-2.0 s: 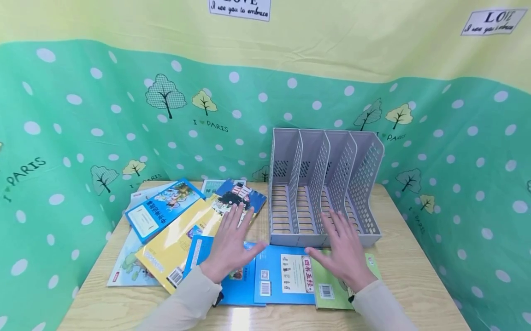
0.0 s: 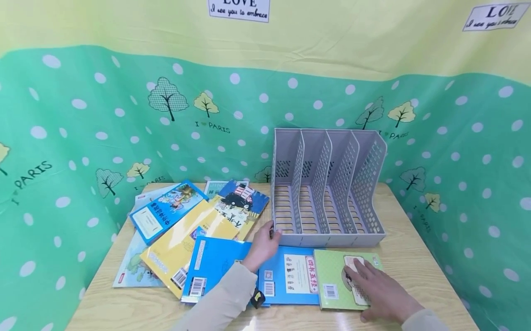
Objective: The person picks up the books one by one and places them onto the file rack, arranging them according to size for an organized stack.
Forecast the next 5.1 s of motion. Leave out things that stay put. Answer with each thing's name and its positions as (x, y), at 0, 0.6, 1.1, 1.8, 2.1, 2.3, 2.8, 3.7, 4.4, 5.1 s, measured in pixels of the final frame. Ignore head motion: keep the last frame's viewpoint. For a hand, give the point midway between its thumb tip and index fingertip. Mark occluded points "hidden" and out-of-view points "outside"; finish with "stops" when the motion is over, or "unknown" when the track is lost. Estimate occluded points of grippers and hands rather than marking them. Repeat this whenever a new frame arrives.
light green book: (350, 279) (349, 278) (350, 273) (356, 264) (351, 262) (347, 255) (348, 251) (336, 246) (308, 256) (309, 266)
left hand: (276, 225) (275, 226) (275, 226) (275, 226) (275, 226) (275, 226) (274, 226) (273, 228) (277, 245) (281, 266)
right hand: (352, 296) (351, 295) (351, 287) (365, 275) (360, 269) (363, 268) (369, 256) (359, 249) (335, 268) (328, 273)

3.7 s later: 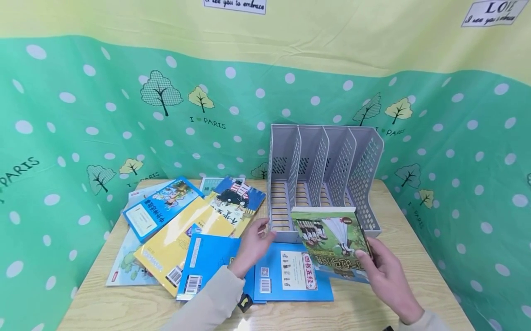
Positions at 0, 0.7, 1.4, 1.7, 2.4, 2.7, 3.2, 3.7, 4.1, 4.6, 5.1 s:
light green book: (334, 245) (306, 255) (306, 265) (305, 256) (309, 252) (310, 254) (316, 249) (338, 231) (356, 217) (367, 207) (381, 197)
left hand: (270, 226) (274, 243) (277, 265) (275, 256) (278, 257) (279, 258) (279, 256) (278, 268) (275, 276) (278, 290) (278, 290)
right hand: (355, 247) (332, 267) (325, 271) (332, 262) (337, 240) (326, 250) (329, 248) (348, 237) (363, 228) (373, 220) (387, 213)

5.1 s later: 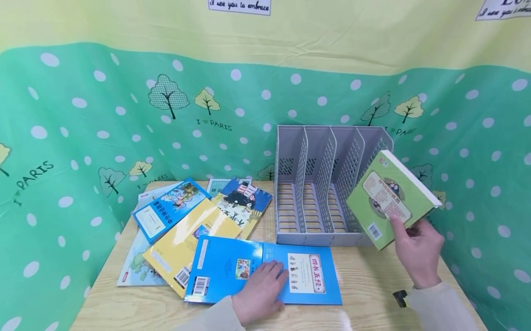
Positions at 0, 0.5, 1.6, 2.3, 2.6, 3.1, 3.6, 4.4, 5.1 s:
light green book: (390, 199) (392, 189) (368, 181) stops
right hand: (397, 215) (399, 202) (367, 187) (360, 187) (361, 187) (360, 186) (359, 186) (373, 198) (373, 213)

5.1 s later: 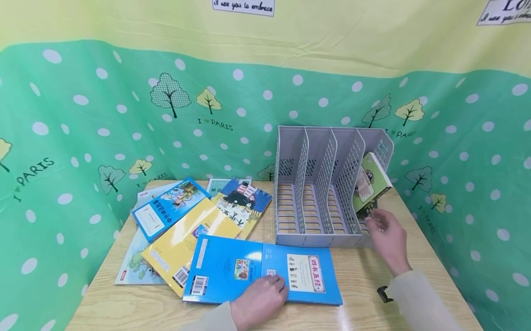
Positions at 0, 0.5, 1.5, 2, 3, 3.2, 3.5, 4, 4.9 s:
blue book with large cream label: (300, 273) (302, 264) (293, 235) (296, 229) (302, 222) (302, 221) (302, 219) (306, 218) (357, 204)
left hand: (285, 299) (287, 279) (266, 245) (264, 242) (284, 260) (287, 263) (289, 265) (280, 265) (243, 269)
right hand: (373, 214) (374, 216) (345, 222) (325, 225) (319, 219) (318, 219) (315, 220) (319, 221) (375, 209)

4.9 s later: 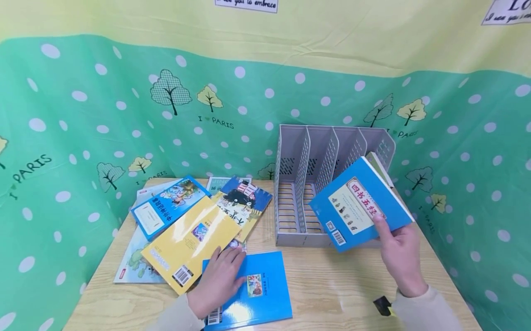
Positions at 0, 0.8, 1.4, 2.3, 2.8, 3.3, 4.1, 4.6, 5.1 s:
blue book with large cream label: (359, 204) (390, 190) (400, 187) (386, 180) (372, 176) (367, 178) (366, 178) (364, 180) (371, 179)
right hand: (378, 210) (409, 193) (420, 187) (399, 178) (379, 174) (368, 178) (364, 179) (364, 191) (368, 202)

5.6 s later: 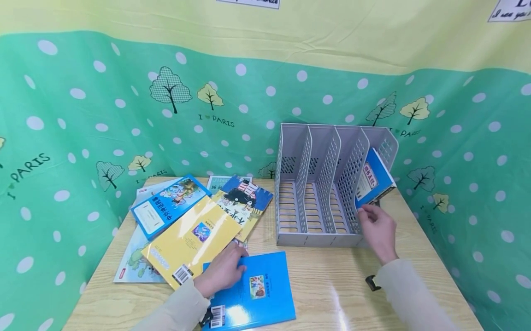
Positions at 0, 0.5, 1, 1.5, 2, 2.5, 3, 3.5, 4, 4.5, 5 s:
blue book with small cartoon picture: (250, 291) (252, 292) (263, 284) (271, 270) (274, 249) (276, 244) stops
left hand: (244, 264) (247, 263) (249, 258) (248, 246) (243, 234) (242, 229) (244, 228) (244, 230) (244, 231) (245, 231) (247, 235)
right hand: (361, 208) (354, 212) (351, 214) (342, 216) (334, 219) (328, 222) (306, 232) (298, 234) (294, 236) (292, 241) (291, 246)

